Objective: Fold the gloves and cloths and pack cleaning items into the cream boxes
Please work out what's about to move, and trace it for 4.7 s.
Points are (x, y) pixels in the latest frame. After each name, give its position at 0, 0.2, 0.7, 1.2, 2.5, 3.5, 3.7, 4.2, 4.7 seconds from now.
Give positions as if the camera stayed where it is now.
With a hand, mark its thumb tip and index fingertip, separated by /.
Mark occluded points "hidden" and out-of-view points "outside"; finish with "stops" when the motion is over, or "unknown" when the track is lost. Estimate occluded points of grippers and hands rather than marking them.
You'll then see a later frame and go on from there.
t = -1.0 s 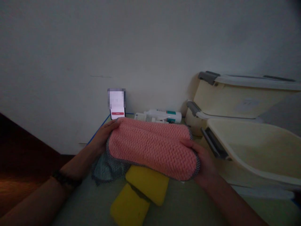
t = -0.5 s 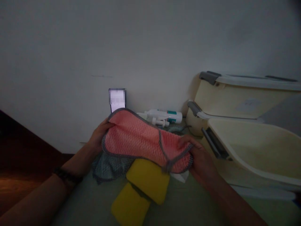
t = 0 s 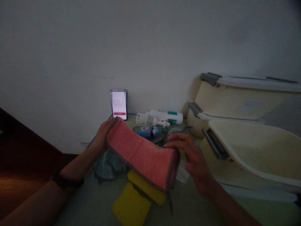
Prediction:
pink cloth with checkered trim: (143, 156) (146, 161) (154, 140) (154, 152) (157, 152) (150, 150) (156, 118) (165, 137) (147, 126)
left hand: (122, 119)/(121, 124) (130, 125)/(124, 127) (126, 119)/(129, 117) (149, 146)/(156, 151) (127, 122)/(135, 127) (131, 122)/(133, 125) (134, 96)/(136, 93) (145, 115)/(151, 111) (130, 96)/(131, 88)
right hand: (182, 164)/(166, 149) (165, 186)/(160, 165) (169, 148)/(167, 153) (163, 157)/(162, 162) (180, 144)/(177, 149) (174, 128)/(165, 124) (177, 95)/(162, 89) (173, 91)/(162, 96) (177, 122)/(183, 129)

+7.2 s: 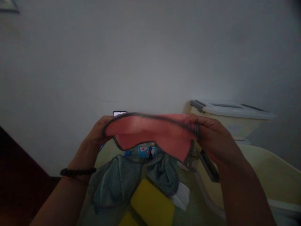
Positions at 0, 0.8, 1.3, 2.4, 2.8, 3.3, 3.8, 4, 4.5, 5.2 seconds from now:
pink cloth with checkered trim: (152, 133) (150, 130) (143, 133) (156, 152) (161, 148) (155, 151) (156, 152) (158, 149) (152, 168) (142, 164)
left hand: (121, 122)/(118, 121) (122, 116)/(118, 112) (121, 108)/(122, 111) (156, 134)/(161, 128) (156, 137)/(155, 133) (149, 136)/(150, 134) (148, 134)/(146, 134) (149, 129)/(144, 130) (147, 116)/(145, 119) (147, 123)/(144, 128)
right hand: (185, 128)/(181, 125) (190, 123)/(185, 124) (180, 139)/(170, 141) (166, 125)/(171, 134) (172, 119)/(177, 132) (171, 129)/(173, 123) (170, 134)/(172, 135) (173, 128)/(178, 130) (170, 118)/(174, 118) (154, 132)/(153, 129)

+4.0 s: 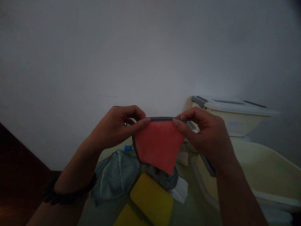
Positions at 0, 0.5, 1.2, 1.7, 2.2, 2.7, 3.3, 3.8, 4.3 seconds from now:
pink cloth with checkered trim: (159, 144) (152, 163) (142, 158) (144, 154) (147, 156) (147, 156) (147, 155) (146, 155) (151, 157)
left hand: (149, 123)/(145, 125) (148, 110)/(145, 113) (147, 118)/(144, 123) (149, 120)/(147, 122) (150, 123)/(149, 123) (154, 125)/(147, 125) (152, 124)/(144, 124) (151, 125)/(144, 125) (152, 126)/(146, 125)
right hand: (175, 122)/(179, 125) (172, 112)/(176, 113) (155, 127)/(153, 124) (158, 122)/(156, 121) (157, 123)/(158, 124) (157, 122)/(155, 125) (159, 123)/(162, 120) (160, 127)/(162, 124) (163, 123)/(168, 126)

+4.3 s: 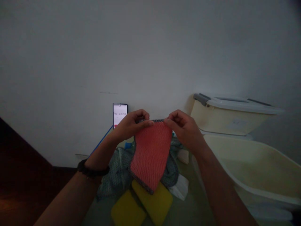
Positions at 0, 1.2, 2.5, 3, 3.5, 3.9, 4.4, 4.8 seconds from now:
pink cloth with checkered trim: (152, 154) (151, 154) (151, 178) (150, 172) (149, 165) (148, 165) (146, 160) (147, 163)
left hand: (154, 123)/(148, 123) (140, 116)/(143, 123) (142, 159)/(138, 163) (143, 155)/(145, 152) (140, 151)/(141, 149) (140, 150)/(142, 146) (133, 142)/(141, 149) (136, 160)/(141, 153)
right hand: (165, 120)/(169, 123) (152, 137)/(148, 138) (161, 170)/(155, 174) (166, 162)/(159, 166) (168, 160)/(163, 158) (165, 184)/(160, 181) (164, 171)/(160, 168) (162, 173)/(160, 171)

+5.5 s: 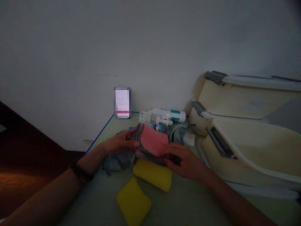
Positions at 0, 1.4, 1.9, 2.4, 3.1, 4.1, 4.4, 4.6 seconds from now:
pink cloth with checkered trim: (151, 144) (153, 150) (152, 150) (152, 149) (156, 149) (157, 144) (158, 148) (155, 145)
left hand: (140, 146)/(146, 134) (148, 164)/(148, 166) (142, 135)/(137, 133) (142, 133)/(135, 131) (149, 137)/(148, 135) (147, 148)/(150, 141) (145, 145)/(148, 142) (147, 141)/(149, 140)
right hand: (167, 159)/(162, 157) (166, 168)/(162, 168) (167, 145)/(165, 148) (164, 150)/(168, 134) (164, 150)/(161, 149) (167, 146)/(163, 145) (168, 147)/(165, 145) (168, 147)/(163, 144)

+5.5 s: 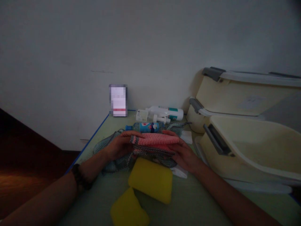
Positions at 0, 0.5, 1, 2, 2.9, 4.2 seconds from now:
pink cloth with checkered trim: (154, 144) (154, 136) (154, 141) (154, 139) (155, 127) (293, 126)
left hand: (137, 141)/(140, 139) (141, 138)/(145, 130) (134, 131)/(140, 138) (147, 153)/(144, 124) (145, 130)/(140, 128) (238, 134)/(214, 126)
right hand: (169, 145)/(165, 135) (167, 142)/(166, 133) (177, 136)/(171, 140) (166, 139)/(165, 135) (173, 139)/(169, 128) outside/(294, 111)

